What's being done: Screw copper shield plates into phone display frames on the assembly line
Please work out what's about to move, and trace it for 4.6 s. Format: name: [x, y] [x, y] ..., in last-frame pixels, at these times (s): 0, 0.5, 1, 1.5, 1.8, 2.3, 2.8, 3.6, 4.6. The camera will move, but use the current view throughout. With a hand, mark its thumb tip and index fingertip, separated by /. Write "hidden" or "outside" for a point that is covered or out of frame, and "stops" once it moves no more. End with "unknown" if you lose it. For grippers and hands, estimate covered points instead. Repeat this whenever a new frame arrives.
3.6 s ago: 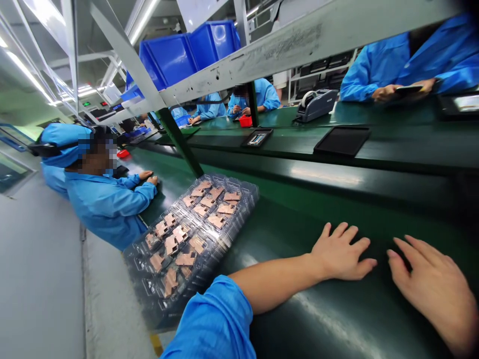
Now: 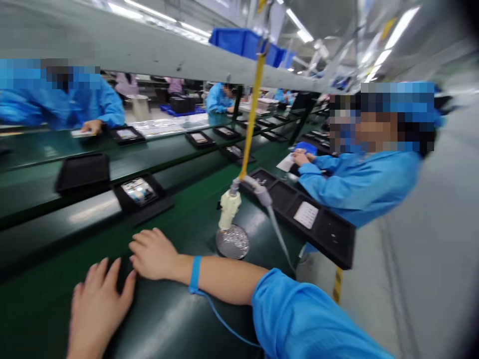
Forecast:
black tray with phone display frame: [142, 195] [142, 195] [129, 232] outside [177, 354] [192, 345] stops
left hand: [132, 272]/[121, 259] [128, 249]/[123, 251] [134, 263]/[131, 260] outside outside unknown
right hand: [131, 258]/[136, 250] [138, 263]/[135, 262] [133, 265]/[124, 262] [160, 297]/[154, 296] [159, 305]/[153, 298] [157, 315]/[163, 308] [154, 321]/[163, 305] [155, 317]/[160, 310] [174, 299]/[165, 293]

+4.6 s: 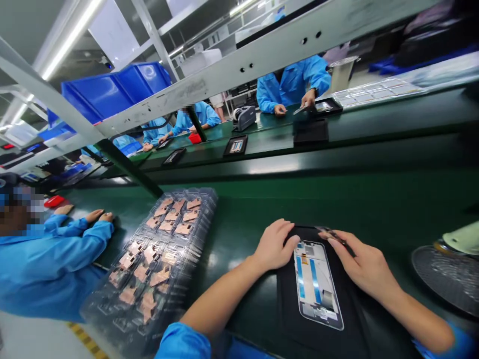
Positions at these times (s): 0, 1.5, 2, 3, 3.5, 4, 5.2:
copper shield plate: hidden [319, 247] [319, 249] [319, 247] [328, 245] [338, 243] [338, 243]
pale green electric screwdriver: [464, 241] [464, 241] [464, 241] [464, 241] [464, 241] [464, 241] outside
left hand: [301, 239]/[300, 227] [314, 275]/[322, 264] [314, 274]/[317, 252] [316, 275]/[317, 251] unknown
right hand: [331, 240]/[321, 232] [330, 248]/[320, 247] [332, 249]/[317, 243] [325, 252]/[312, 243] [322, 254]/[314, 244] [346, 246]/[337, 232] [472, 200]/outside

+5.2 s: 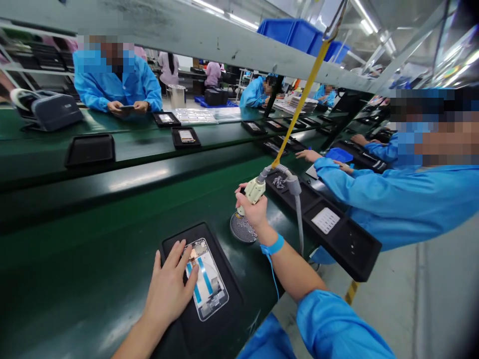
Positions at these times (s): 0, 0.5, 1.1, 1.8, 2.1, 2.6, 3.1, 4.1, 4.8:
black tray with phone display frame: [204, 281] [204, 281] [204, 281] [204, 281] [204, 281] [204, 281] [204, 281] [201, 290] [136, 190]
copper shield plate: [195, 249] [195, 249] [195, 249] [195, 249] [195, 249] [195, 249] [195, 249] [192, 259] [134, 180]
pale green electric screwdriver: [253, 192] [251, 191] [250, 192] [251, 201] [204, 228] [198, 233] [195, 236] [243, 198] [238, 192]
left hand: [195, 265]/[192, 246] [195, 264]/[191, 247] [195, 265]/[192, 247] [202, 269]/[205, 253] [209, 278]/[205, 254] [209, 278]/[206, 256] [208, 279]/[205, 255] [232, 339]/[212, 286] [142, 220]/[142, 211]
right hand: [238, 193]/[240, 187] [236, 191]/[239, 186] [236, 192]/[239, 187] [237, 197]/[240, 191] [191, 230]/[194, 220] [185, 236]/[189, 224] [183, 239]/[188, 228] [231, 196]/[234, 187] [192, 246]/[184, 240]

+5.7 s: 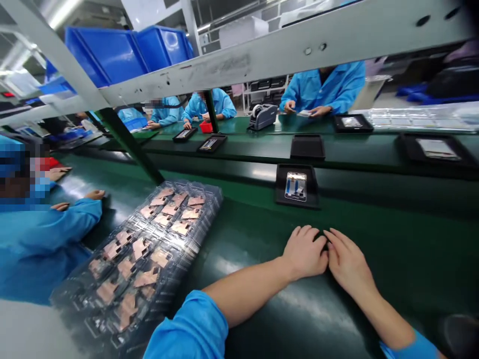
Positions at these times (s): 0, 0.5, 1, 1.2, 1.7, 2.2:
left hand: [330, 252]/[328, 241] [325, 246]/[323, 236] [319, 242]/[323, 233] [318, 242]/[323, 233] [318, 242]/[325, 234] [325, 244]/[323, 230]
right hand: [332, 244]/[325, 232] [327, 245]/[318, 236] [327, 244]/[315, 233] [328, 244]/[315, 232] [328, 244]/[315, 234] [331, 243]/[329, 227]

